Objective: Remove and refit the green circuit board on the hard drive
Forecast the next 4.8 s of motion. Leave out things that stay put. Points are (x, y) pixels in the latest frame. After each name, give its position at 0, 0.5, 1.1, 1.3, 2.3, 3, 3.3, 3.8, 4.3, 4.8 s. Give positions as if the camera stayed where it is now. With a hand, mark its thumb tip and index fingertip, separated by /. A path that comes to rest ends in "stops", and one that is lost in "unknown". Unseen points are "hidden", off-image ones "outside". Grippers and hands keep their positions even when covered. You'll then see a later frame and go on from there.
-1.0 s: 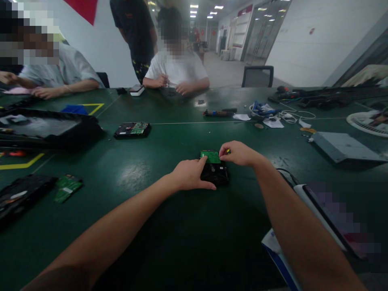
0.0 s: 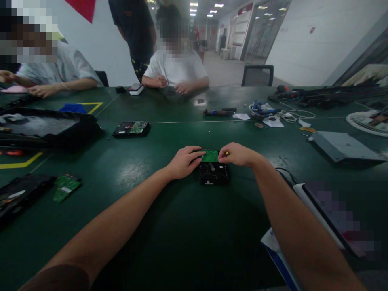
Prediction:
small yellow and black screwdriver: (227, 153) (228, 153) (227, 153) (228, 152) (236, 140) (232, 136) stops
left hand: (200, 160)/(206, 152) (201, 159)/(207, 153) (201, 160)/(207, 153) (201, 160)/(207, 152) (214, 186)/(214, 157) unknown
right hand: (221, 161)/(219, 161) (221, 160)/(220, 161) (221, 160)/(220, 161) (220, 159)/(221, 159) (236, 143)/(232, 138) (228, 137)/(227, 133) (229, 138)/(226, 134) (228, 140)/(224, 136) (230, 140)/(225, 133) (224, 137)/(225, 134)

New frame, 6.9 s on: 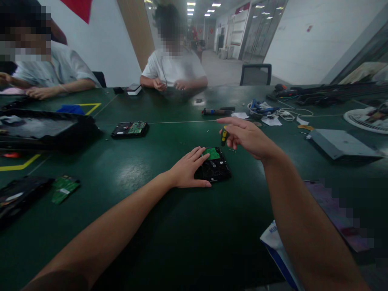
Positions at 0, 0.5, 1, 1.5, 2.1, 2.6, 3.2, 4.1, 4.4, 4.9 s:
small yellow and black screwdriver: (224, 137) (225, 139) (228, 139) (223, 137) (226, 140) (226, 140) (225, 138) (226, 137) (223, 137) (217, 141)
right hand: (224, 127)/(217, 126) (222, 127)/(220, 132) (223, 129)/(228, 132) (223, 125)/(218, 130) (220, 129)/(228, 131) (222, 131)/(230, 133) (225, 126)/(222, 128) (220, 130)/(222, 131) (220, 127)/(221, 125) (214, 133)/(212, 129)

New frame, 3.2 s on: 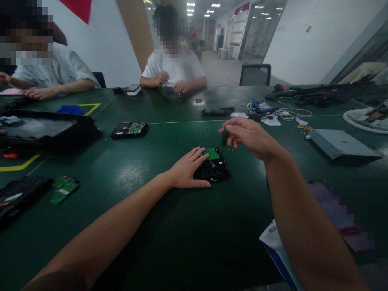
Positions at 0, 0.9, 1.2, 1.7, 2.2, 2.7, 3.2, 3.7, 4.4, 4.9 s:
black hard drive with green circuit board: hidden (214, 163) (214, 164) (213, 170) (214, 171) (214, 171) (215, 172) (215, 171) (213, 165) (211, 161)
small yellow and black screwdriver: (224, 137) (225, 137) (222, 137) (216, 141) (216, 139) (217, 141) (216, 141) (216, 142) (215, 139) (214, 135)
right hand: (224, 126)/(221, 128) (219, 129)/(221, 131) (219, 127)/(220, 124) (213, 132)/(210, 129) (216, 130)/(212, 129) (213, 130)/(213, 133) (215, 133)/(212, 133) (218, 136)/(209, 136) (216, 133)/(212, 131) (214, 130)/(212, 126)

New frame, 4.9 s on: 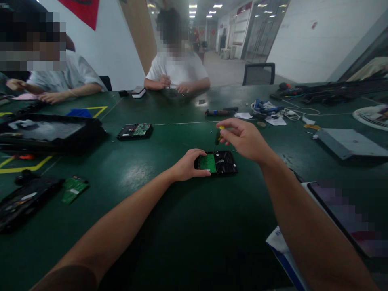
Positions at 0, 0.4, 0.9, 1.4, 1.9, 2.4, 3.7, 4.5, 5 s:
right hand: (219, 131)/(216, 127) (215, 132)/(218, 129) (218, 128)/(212, 127) (216, 129)/(213, 132) (215, 129)/(217, 131) (217, 128)/(213, 129) (219, 126)/(212, 128) (218, 126)/(214, 129) (220, 123)/(213, 127)

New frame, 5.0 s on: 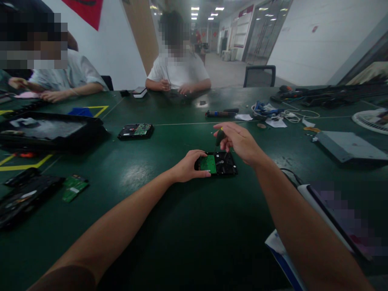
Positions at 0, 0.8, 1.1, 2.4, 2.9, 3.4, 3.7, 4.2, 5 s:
right hand: (221, 124)/(214, 128) (218, 128)/(213, 132) (218, 127)/(218, 131) (218, 127)/(219, 130) (217, 129)/(215, 130) (219, 127)/(216, 131) (218, 128)/(218, 132) (217, 130)/(218, 134) (216, 130)/(219, 133)

